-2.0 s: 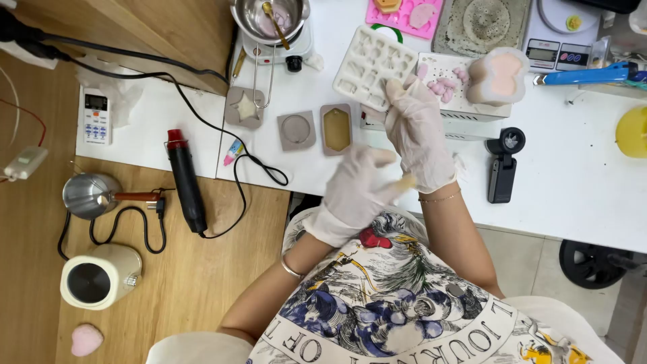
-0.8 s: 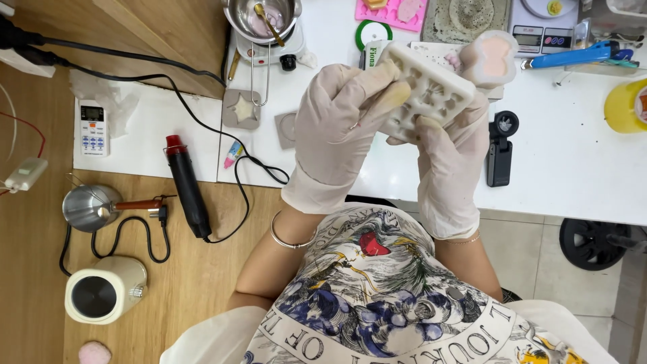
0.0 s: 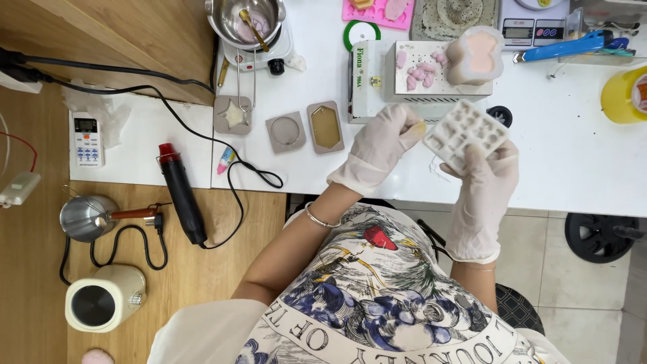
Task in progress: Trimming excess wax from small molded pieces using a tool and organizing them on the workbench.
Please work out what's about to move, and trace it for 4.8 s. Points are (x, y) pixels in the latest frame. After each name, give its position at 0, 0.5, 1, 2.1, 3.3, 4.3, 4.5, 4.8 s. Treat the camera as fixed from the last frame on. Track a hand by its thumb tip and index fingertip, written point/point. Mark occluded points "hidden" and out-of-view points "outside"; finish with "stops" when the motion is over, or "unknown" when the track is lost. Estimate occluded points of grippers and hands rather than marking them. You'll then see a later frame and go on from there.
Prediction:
white silicone multi-cavity mold: (466, 138) (354, 115) (333, 74) (330, 64) stops
flat pale pink wax slab: (395, 8) (395, 8) (395, 8) (395, 8) (306, 24) (286, 78) (361, 11) outside
left hand: (423, 133)/(412, 129) (351, 124)/(338, 107) (327, 70)/(313, 61) (397, 80)/(388, 76) (292, 8)/(292, 0) (280, 79)/(275, 57) (359, 1)/outside outside
right hand: (473, 142)/(486, 131) (383, 139)/(400, 101) (458, 113)/(453, 94) unknown

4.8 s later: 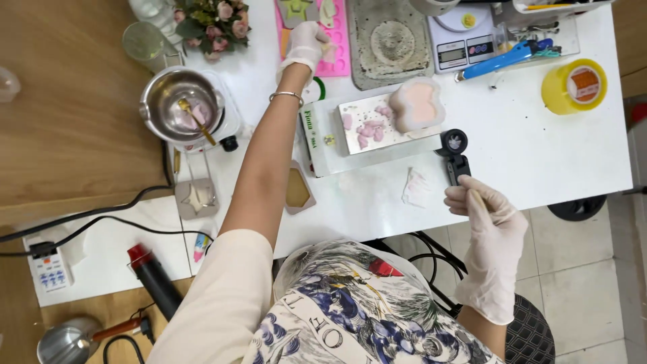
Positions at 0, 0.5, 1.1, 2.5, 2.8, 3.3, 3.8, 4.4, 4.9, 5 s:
bunch of small pink molded wax pieces: (370, 130) (370, 130) (370, 130) (336, 138) (312, 157) (306, 145) (313, 148) (324, 170) (291, 193) (276, 195)
left hand: (326, 41)/(324, 39) (337, 28)/(329, 27) (328, 146)/(323, 115) (295, 133)/(322, 127) (295, 134)/(320, 126) (292, 134)/(316, 122) (302, 126)/(319, 123) (318, 141)/(329, 146) (291, 170)/(301, 158) (274, 175)/(286, 163)
right hand: (470, 188)/(464, 177) (447, 171)/(441, 160) (350, 166)/(355, 128) (336, 147)/(339, 122) (310, 164)/(308, 146) (369, 112)/(367, 99) (319, 142)/(319, 128) (329, 153)/(330, 152) (317, 155)/(310, 146) (324, 137)/(318, 132)

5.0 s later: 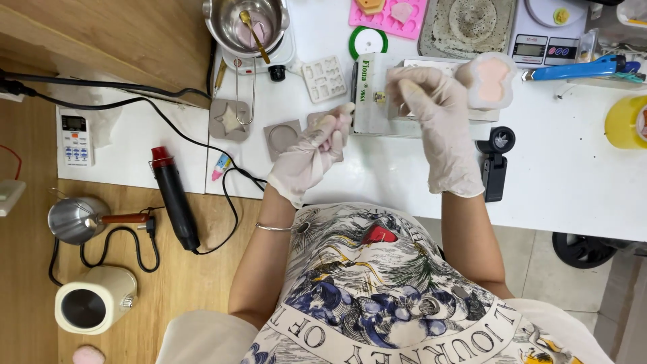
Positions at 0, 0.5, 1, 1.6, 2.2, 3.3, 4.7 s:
bunch of small pink molded wax pieces: (332, 136) (295, 126) (417, 144) (575, 148) (575, 138) (363, 129) outside
craft knife with yellow handle: hidden hidden hidden outside outside (476, 51) outside
left hand: (324, 121)/(339, 112) (300, 108)/(308, 103) (430, 127)/(438, 126) (592, 130)/(596, 135) (586, 119)/(591, 122) (363, 106)/(371, 97) outside
right hand: (401, 89)/(394, 83) (583, 136)/(567, 136) outside/(637, 171) outside outside (459, 15)/(445, 38) outside

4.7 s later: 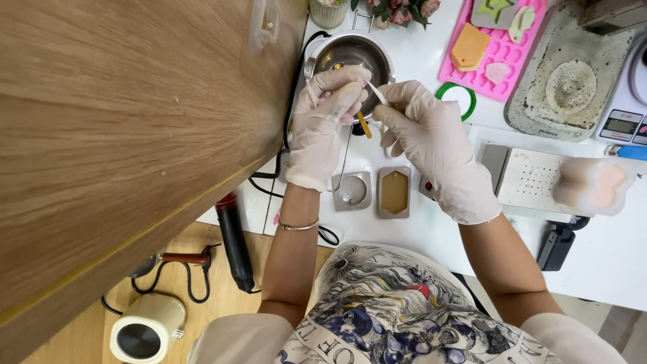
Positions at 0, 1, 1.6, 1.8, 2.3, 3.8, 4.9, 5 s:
bunch of small pink molded wax pieces: (329, 101) (336, 106) (336, 105) (331, 104) (326, 135) (325, 167) (346, 151) (352, 151)
craft knife with yellow handle: (389, 107) (381, 106) (393, 97) (383, 101) (401, 69) hidden hidden hidden
small gold spoon: (359, 114) (359, 114) (359, 114) (359, 114) (359, 114) (380, 73) (364, 92) (363, 89)
left hand: (358, 87)/(363, 77) (354, 88)/(357, 79) (351, 90)/(350, 74) (348, 84)/(349, 70) (325, 107)/(330, 93) (306, 146)/(337, 137) (317, 124)/(360, 110) (322, 124)/(365, 112)
right hand: (376, 110)/(378, 100) (375, 109)/(374, 104) (385, 102)/(383, 96) (376, 104)/(375, 99) (393, 80)/(398, 66) (411, 80)/(408, 72) (395, 100)/(394, 88) (394, 103)/(395, 84)

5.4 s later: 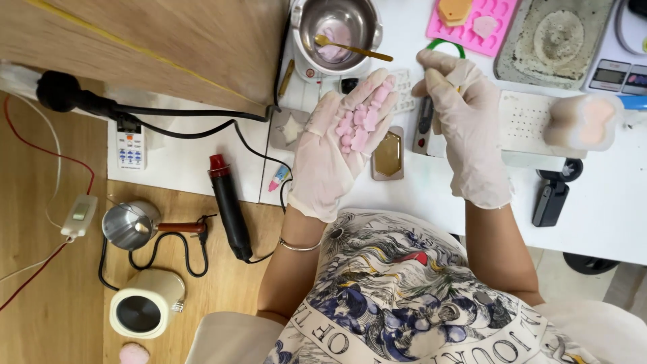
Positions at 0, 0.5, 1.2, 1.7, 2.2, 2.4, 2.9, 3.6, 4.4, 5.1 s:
bunch of small pink molded wax pieces: (360, 121) (455, 150) (478, 132) (493, 119) (505, 120) stops
craft knife with yellow handle: hidden (543, 175) (563, 184) (543, 177) (462, 153) (479, 146) (481, 145) (482, 145) (495, 150) (482, 150)
left hand: (332, 93)/(379, 80) (446, 122)/(474, 123) (502, 96)/(516, 70) (492, 83)/(489, 64) (450, 97)/(451, 85) (456, 114)/(451, 102) (460, 117)/(454, 111) (458, 118)/(452, 113) (461, 112)/(460, 95) (459, 119)/(458, 108)
right hand: (429, 76)/(427, 60) (523, 159)/(520, 141) (548, 178)/(538, 168) (527, 177)/(525, 163) (459, 161)/(463, 156) (475, 153)/(477, 152) (477, 150)/(478, 150) (481, 150)/(482, 152) (496, 162)/(492, 149) (483, 163)/(481, 150)

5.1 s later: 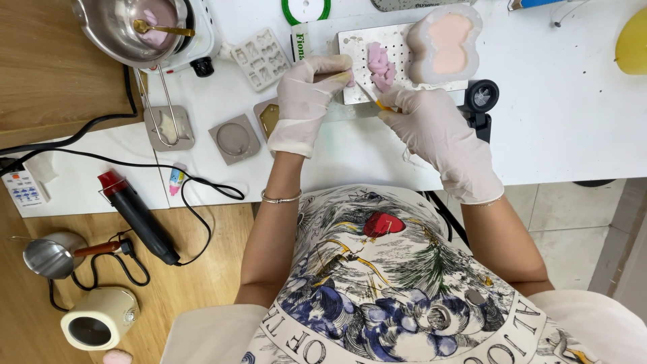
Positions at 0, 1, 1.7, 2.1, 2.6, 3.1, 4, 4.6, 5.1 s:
craft knife with yellow handle: (380, 104) (367, 99) (384, 110) (388, 110) (395, 116) (389, 118) (379, 96) (377, 98) (372, 94)
left hand: (349, 76)/(346, 62) (346, 75)/(343, 60) (351, 81)/(341, 71) (353, 59)/(343, 52) (360, 52)/(376, 23) (366, 43)/(360, 40) (338, 84)/(349, 72) (346, 78)/(334, 62) (351, 84)/(345, 62)
right hand: (383, 119)/(381, 104) (380, 123)/(377, 112) (383, 123)/(385, 106) (387, 124)/(392, 107) (395, 129)/(400, 113) (389, 131)/(393, 114) (381, 110)/(384, 94) (379, 110)/(381, 92) (375, 107)/(376, 90)

